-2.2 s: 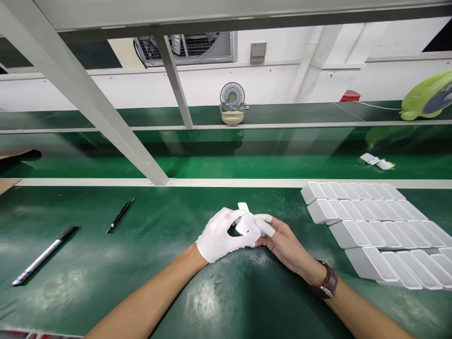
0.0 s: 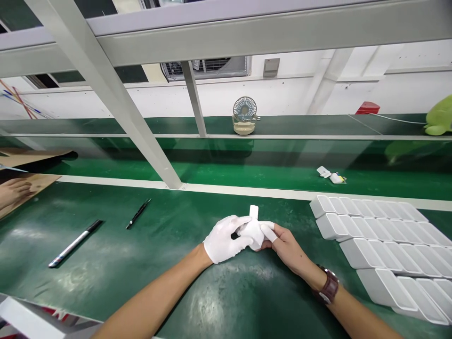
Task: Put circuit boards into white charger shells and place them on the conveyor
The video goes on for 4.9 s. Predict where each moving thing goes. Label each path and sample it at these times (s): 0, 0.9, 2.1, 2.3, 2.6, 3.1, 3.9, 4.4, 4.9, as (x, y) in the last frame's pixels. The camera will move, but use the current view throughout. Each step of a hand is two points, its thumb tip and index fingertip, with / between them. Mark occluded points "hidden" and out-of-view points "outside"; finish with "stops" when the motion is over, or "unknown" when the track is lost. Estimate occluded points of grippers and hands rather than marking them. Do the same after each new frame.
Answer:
white charger with plug cap: (253, 231) (218, 171) (223, 158) stops
circuit board with wired plug cap: (333, 177) (333, 177) (288, 168) (287, 176) (285, 220) (263, 208) (269, 224) (264, 231) (268, 227)
white charger shell: (331, 226) (331, 226) (331, 226) (331, 226) (331, 226) (325, 220) (222, 217) (225, 215) (231, 220)
left hand: (249, 236)/(253, 218) (220, 173)/(216, 174) (284, 174)/(279, 170) (284, 182)/(275, 180) (282, 232)/(287, 210) (335, 232)/(332, 232) (217, 220)/(220, 214) (229, 222)/(229, 204) (230, 230)/(232, 202)
right hand: (262, 228)/(252, 225) (253, 243)/(247, 235) (256, 239)/(248, 231) (256, 240)/(248, 230) (250, 261)/(242, 251) (253, 259)/(244, 251) (269, 230)/(266, 216) (275, 229)/(265, 219) (267, 232)/(269, 215)

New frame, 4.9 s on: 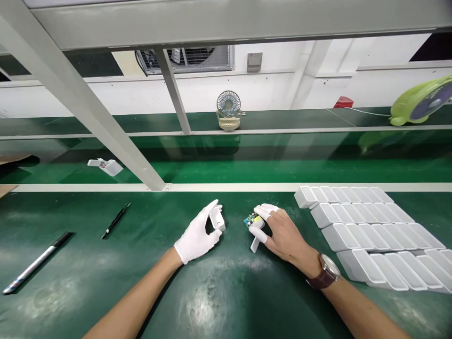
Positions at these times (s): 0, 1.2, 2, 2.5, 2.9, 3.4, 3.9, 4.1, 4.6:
circuit board with wired plug cap: (255, 223) (247, 227) (239, 238) stops
white charger shell: (218, 219) (221, 231) (225, 236) (226, 238) (226, 240) (226, 240) (226, 241) (226, 240) (211, 222)
left hand: (217, 230)/(217, 201) (222, 238)/(222, 214) (225, 241)/(228, 219) (225, 242)/(231, 223) (225, 243)/(231, 224) (224, 243)/(232, 224) (224, 242)/(232, 225) (225, 243)/(230, 223) (227, 257)/(215, 212)
right hand: (254, 229)/(255, 211) (253, 236)/(252, 216) (248, 249)/(241, 234) (247, 251)/(239, 237) (246, 252)/(237, 238) (246, 253)/(237, 239) (246, 254)/(238, 242) (246, 253)/(238, 240) (249, 254)/(247, 235)

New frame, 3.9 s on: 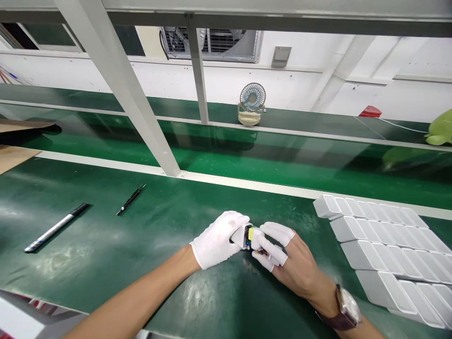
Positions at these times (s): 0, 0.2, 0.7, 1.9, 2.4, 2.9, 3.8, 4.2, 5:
white charger shell: (242, 236) (241, 235) (229, 215) (227, 215) (239, 227) (240, 232) (240, 235) stops
left hand: (238, 237)/(251, 222) (238, 238)/(248, 220) (242, 254)/(237, 205) (237, 246)/(222, 193) (240, 234)/(245, 214) (239, 235)/(249, 218) (240, 236)/(251, 220) stops
right hand: (261, 253)/(258, 240) (263, 252)/(260, 239) (268, 255)/(273, 235) (270, 253)/(275, 233) (268, 249)/(268, 234) (266, 250)/(264, 234) (264, 250)/(260, 232) (265, 251)/(260, 235) (264, 252)/(259, 236)

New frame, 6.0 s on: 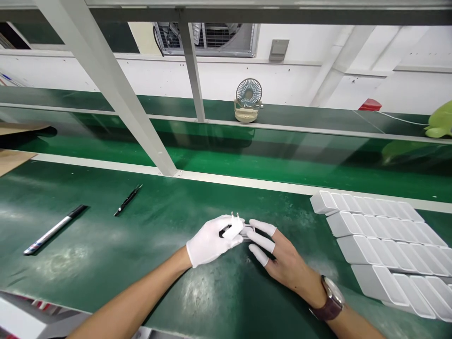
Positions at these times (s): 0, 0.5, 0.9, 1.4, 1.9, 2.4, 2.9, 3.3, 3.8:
circuit board with wired plug cap: (237, 226) (232, 226) (231, 223) (234, 227) (255, 209) (232, 216) (232, 231) (229, 231) (252, 211)
white charger shell: (242, 233) (239, 233) (232, 234) (244, 232) (248, 231) (245, 238) (240, 232) (241, 231) (250, 233)
left hand: (243, 237)/(245, 225) (243, 241)/(244, 219) (226, 241)/(226, 200) (233, 230)/(237, 214) (239, 243)/(235, 206) (243, 241)/(243, 220) (223, 220)/(232, 212) (229, 230)/(237, 213) (239, 242)/(240, 210)
right hand: (257, 247)/(249, 231) (253, 249)/(242, 236) (253, 239)/(245, 228) (247, 238)/(245, 222) (254, 226)/(249, 218) (251, 223)/(244, 226) (252, 238)/(245, 225) (251, 240)/(242, 229) (253, 229)/(249, 220)

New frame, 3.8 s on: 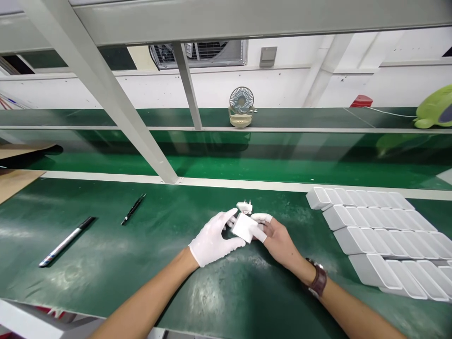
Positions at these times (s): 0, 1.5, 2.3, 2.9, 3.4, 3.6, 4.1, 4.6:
circuit board with wired plug cap: (244, 208) hidden (191, 146) stops
white charger shell: (244, 228) hidden (201, 151) stops
white charger shell: (318, 198) (318, 198) (321, 192) (236, 206) (239, 217) (237, 216) stops
right hand: (252, 227)/(249, 219) (243, 266)/(235, 266) (240, 260)/(239, 254) (245, 261)/(238, 256) (252, 239)/(244, 229) (250, 243)/(242, 234) (253, 249)/(241, 239) (250, 247)/(240, 239)

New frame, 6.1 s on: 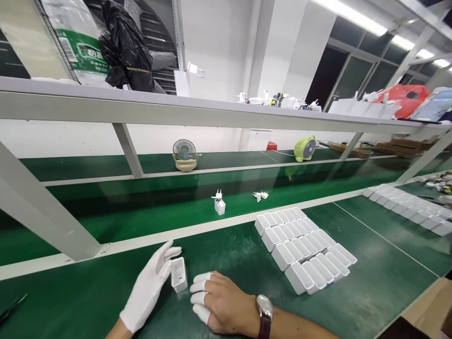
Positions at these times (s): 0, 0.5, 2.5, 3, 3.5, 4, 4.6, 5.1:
white charger shell: (179, 274) (179, 274) hidden (186, 285) (191, 283) (187, 275) (194, 287) (196, 289)
circuit board with wired plug cap: (261, 196) (242, 202) (243, 246) (199, 274) (198, 274) (199, 274) (191, 283) (193, 284)
right hand: (196, 315)/(191, 306) (239, 205)/(241, 199) (220, 260)/(224, 253) (223, 290)/(213, 268) (222, 290)/(216, 266) (222, 290)/(218, 264) (220, 301)/(211, 280) (220, 301)/(208, 279)

